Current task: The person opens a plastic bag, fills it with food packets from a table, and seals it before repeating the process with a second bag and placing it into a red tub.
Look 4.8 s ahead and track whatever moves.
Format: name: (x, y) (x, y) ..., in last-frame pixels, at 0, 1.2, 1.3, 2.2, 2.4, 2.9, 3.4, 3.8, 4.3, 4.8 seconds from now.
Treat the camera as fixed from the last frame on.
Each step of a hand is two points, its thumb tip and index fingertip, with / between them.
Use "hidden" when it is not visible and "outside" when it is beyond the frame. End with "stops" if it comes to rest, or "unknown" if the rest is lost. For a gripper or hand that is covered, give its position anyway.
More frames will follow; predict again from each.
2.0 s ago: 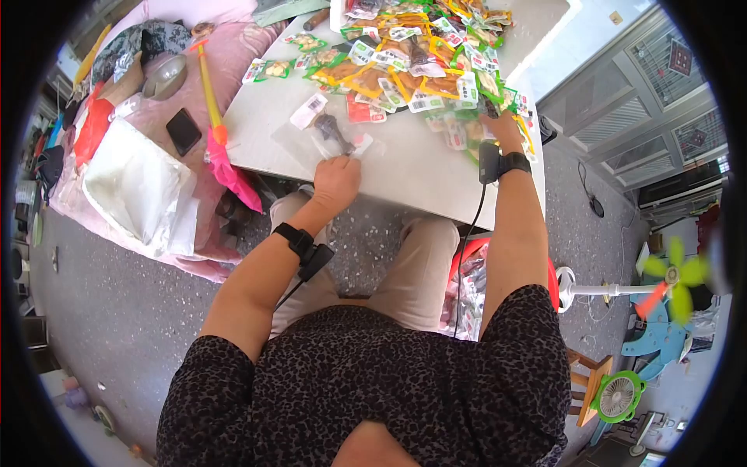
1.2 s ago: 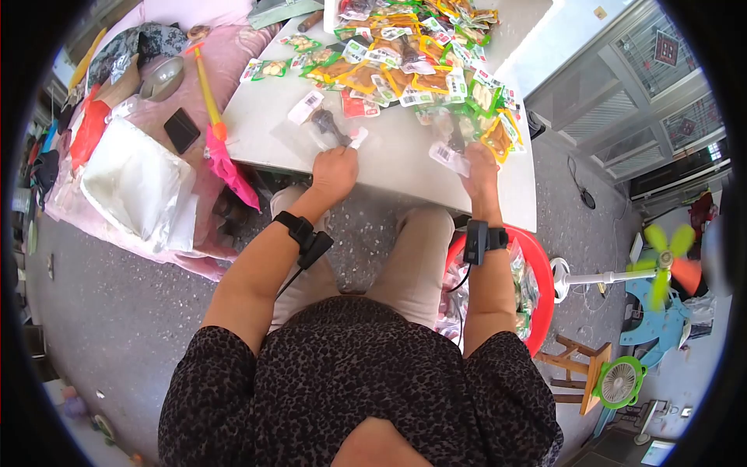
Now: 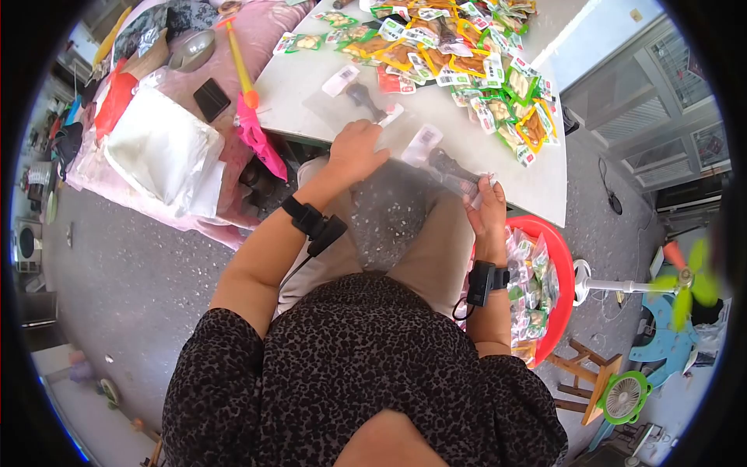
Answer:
clear packet of dark meat: (445, 163) (367, 114) (357, 119) (345, 109) (345, 109) (342, 109) stops
clear packet of dark meat: (447, 33) (447, 33) (447, 33) (447, 33) (447, 33) (448, 33) (470, 50) (461, 133) (417, 154) (422, 157)
left hand: (385, 150)/(378, 131) (396, 143)/(392, 144) (395, 143)/(390, 144) (395, 159)/(392, 135) (396, 159)/(393, 135) (393, 164)/(394, 139) (393, 163)/(394, 139) (421, 145)/(418, 117) (425, 143)/(430, 137) (432, 156)/(432, 152)
right hand: (485, 178)/(483, 176) (401, 155)/(406, 151) (396, 146)/(399, 149) (457, 110)/(455, 107) (467, 89)/(466, 85) (454, 42)/(448, 49) (478, 54)/(480, 57) (494, 92)/(499, 86) (472, 170)/(467, 159) (452, 182)/(454, 174)

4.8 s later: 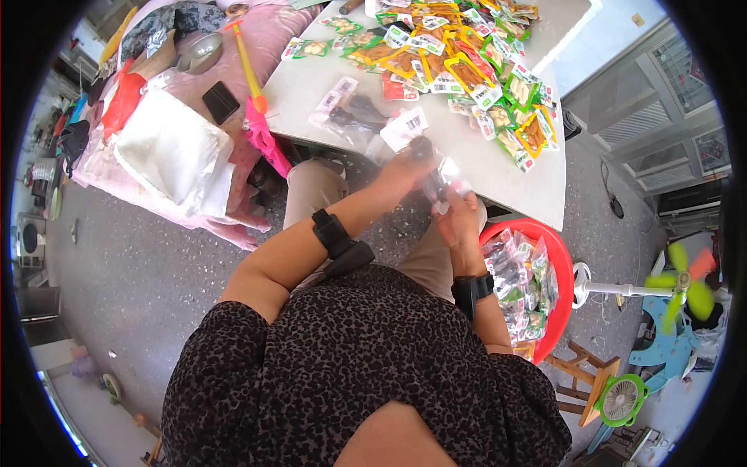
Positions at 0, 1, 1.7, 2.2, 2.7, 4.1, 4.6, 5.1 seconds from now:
clear zip plastic bag: (353, 119) (362, 121) (363, 126) (360, 124) (356, 127) (424, 208) (427, 240) (434, 251)
clear packet of dark meat: (424, 163) (423, 168) (373, 126) (367, 120) hidden hidden hidden hidden
left hand: (432, 163)/(433, 158) (393, 148)/(387, 146) (393, 164)/(389, 161) (386, 157)/(382, 155) (389, 176)/(390, 149) (410, 163)/(420, 163) (414, 211)/(414, 203) (433, 227)/(427, 224)
right hand: (451, 188)/(453, 180) (455, 177)/(454, 173) (410, 149)/(406, 147) (395, 149)/(395, 148) (400, 160)/(401, 155) (434, 203)/(435, 195) (437, 230)/(438, 225) (432, 244)/(435, 229)

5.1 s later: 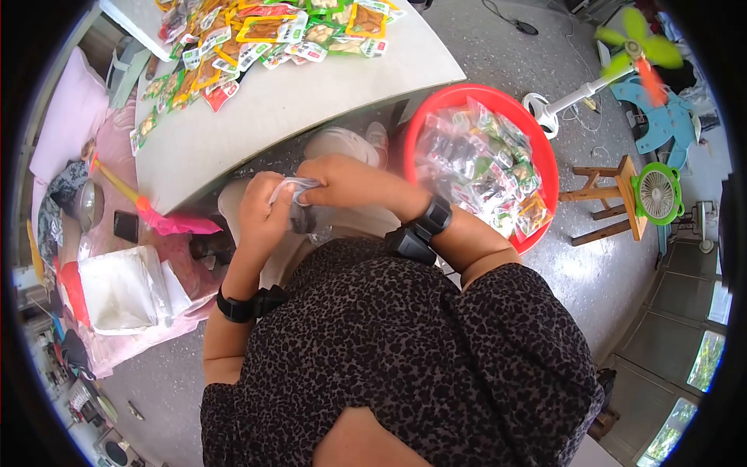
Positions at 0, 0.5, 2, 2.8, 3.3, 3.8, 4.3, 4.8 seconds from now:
clear zip plastic bag: (303, 207) (323, 179) hidden hidden hidden hidden hidden hidden
clear zip plastic bag: hidden hidden hidden hidden (123, 297) (173, 206) (230, 203) (226, 203)
left hand: (292, 186)/(287, 187) (284, 176)/(280, 167) (241, 207)/(237, 199) (139, 284)/(139, 287) (114, 285)/(119, 285) (185, 180)/(191, 180) (241, 171)/(234, 162) (259, 194)/(242, 173)
right hand: (306, 200)/(304, 183) (351, 155)/(353, 159) (382, 138)/(380, 134) (313, 165)/(309, 157) (314, 164)/(309, 158) (245, 173)/(243, 170) stops

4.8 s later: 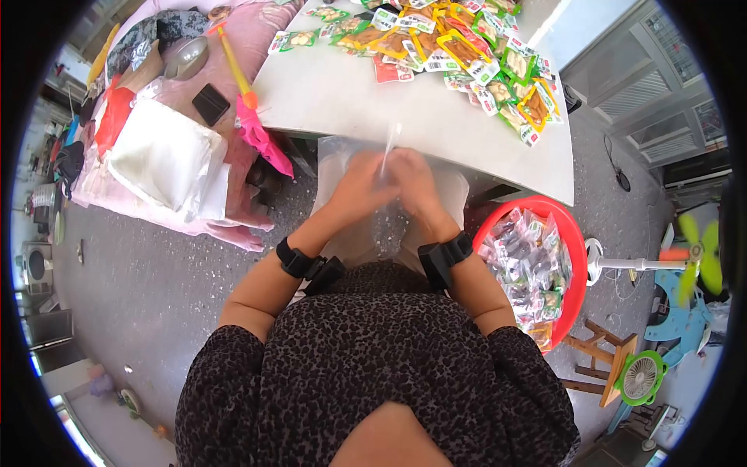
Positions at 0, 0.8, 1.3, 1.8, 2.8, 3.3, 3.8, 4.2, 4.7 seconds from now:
clear zip plastic bag: (355, 169) (356, 161) (366, 175) (360, 180) (353, 178) (354, 171) (341, 150) (332, 86) (355, 97)
left hand: (393, 187)/(392, 158) (386, 187)/(380, 173) (379, 186)/(381, 191) (371, 193)/(374, 195) (371, 191)/(373, 193) (353, 175)/(353, 178) (370, 161)/(368, 156) (370, 128)/(371, 121) (382, 126)/(378, 118)
right hand: (393, 157)/(386, 157) (383, 170)/(382, 174) (383, 177)/(381, 180) (371, 184)/(373, 183) (372, 183)/(372, 184) (384, 167)/(377, 173) (373, 143)/(370, 138) (383, 109)/(378, 104) (396, 109)/(396, 108)

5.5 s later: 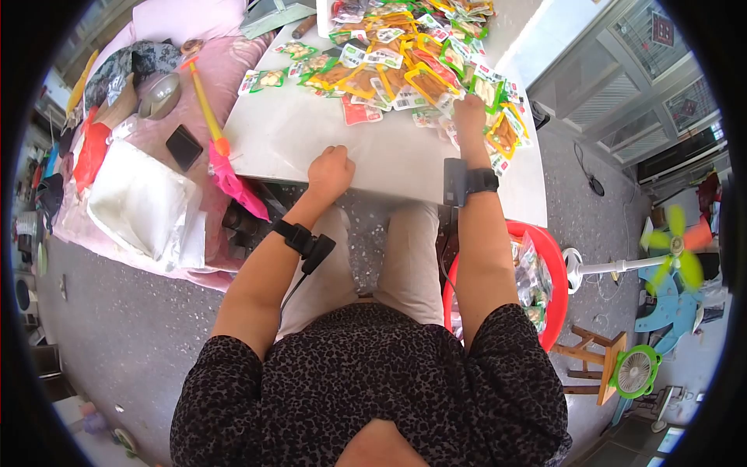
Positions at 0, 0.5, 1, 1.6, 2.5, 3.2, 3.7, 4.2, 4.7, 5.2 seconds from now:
clear zip plastic bag: (317, 138) (313, 138) (317, 147) (329, 152) stops
yellow snack packet: (432, 86) (424, 83) (428, 132) (396, 160) (321, 147) stops
yellow snack packet: (505, 133) (505, 133) (505, 133) (505, 133) (505, 133) (505, 127) (502, 127) (501, 126) (506, 136) (391, 156)
left hand: (346, 161)/(341, 160) (345, 160)/(342, 160) (354, 163)/(349, 165) (368, 170)/(366, 165) (350, 163)/(346, 164) (351, 169)/(348, 170) (351, 169)/(347, 170) (351, 170)/(347, 170) (351, 169)/(347, 169) (350, 160)/(349, 162)
right hand: (456, 100)/(460, 102) (440, 104)/(445, 103) (456, 137)/(453, 121) (417, 162)/(415, 156) (362, 161)/(358, 158) (496, 137)/(519, 142) (511, 131)/(511, 136) (503, 128)/(504, 133) (520, 143)/(518, 140) (407, 167)/(408, 168)

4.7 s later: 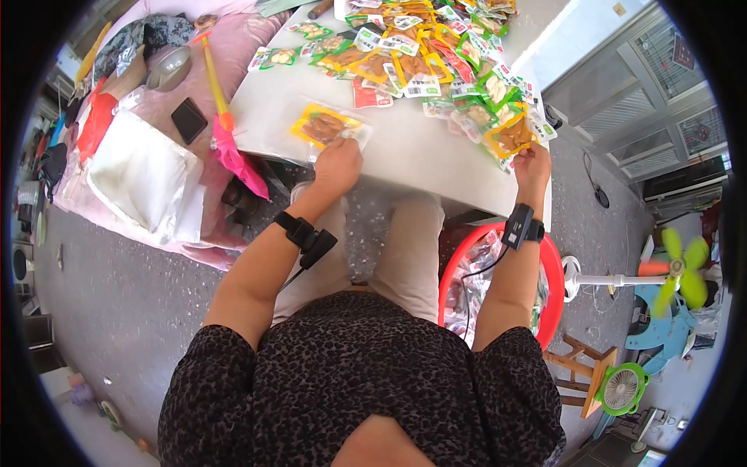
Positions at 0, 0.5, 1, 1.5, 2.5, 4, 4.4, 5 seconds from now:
clear zip plastic bag: (329, 128) (330, 130) (328, 131) (328, 131) (329, 136) (321, 137) (319, 137) (314, 141)
yellow snack packet: (326, 126) (326, 129) (324, 129) (324, 129) (321, 133) (308, 143) stops
yellow snack packet: (517, 134) (397, 144) (391, 156) (387, 161) (384, 156) (330, 124) (329, 124) (321, 127)
yellow snack packet: (416, 72) (416, 72) (416, 72) (416, 72) (416, 72) (408, 70) (413, 70) (428, 155)
left hand: (356, 153)/(351, 152) (356, 143)/(354, 145) (359, 157)/(355, 155) (357, 154)/(352, 153) (368, 149)/(365, 144) (362, 155)/(357, 157) (361, 156)/(357, 157) (380, 165)/(373, 130)
right hand: (531, 143)/(529, 140) (414, 155)/(414, 156) (428, 158)/(434, 151) (418, 157)/(430, 152) (402, 153)/(398, 142) (426, 82)/(423, 83) (416, 84)/(417, 82) (436, 145)/(435, 138)

